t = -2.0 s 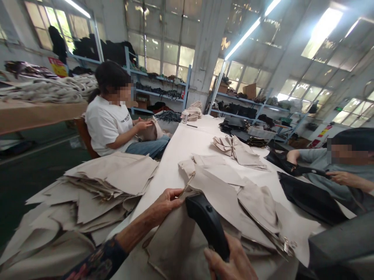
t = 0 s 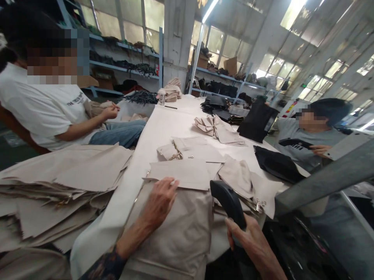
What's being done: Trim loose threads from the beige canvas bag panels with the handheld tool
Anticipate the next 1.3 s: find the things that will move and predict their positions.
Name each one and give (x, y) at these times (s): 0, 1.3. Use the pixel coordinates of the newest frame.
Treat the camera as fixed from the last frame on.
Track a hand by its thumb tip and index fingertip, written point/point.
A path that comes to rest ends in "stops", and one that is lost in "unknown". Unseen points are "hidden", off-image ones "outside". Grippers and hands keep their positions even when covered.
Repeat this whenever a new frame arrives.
black handheld thread trimmer: (230, 203) (235, 210)
left hand: (170, 193)/(176, 183) (182, 174)/(178, 173)
right hand: (225, 219)/(232, 236) (232, 229)/(236, 235)

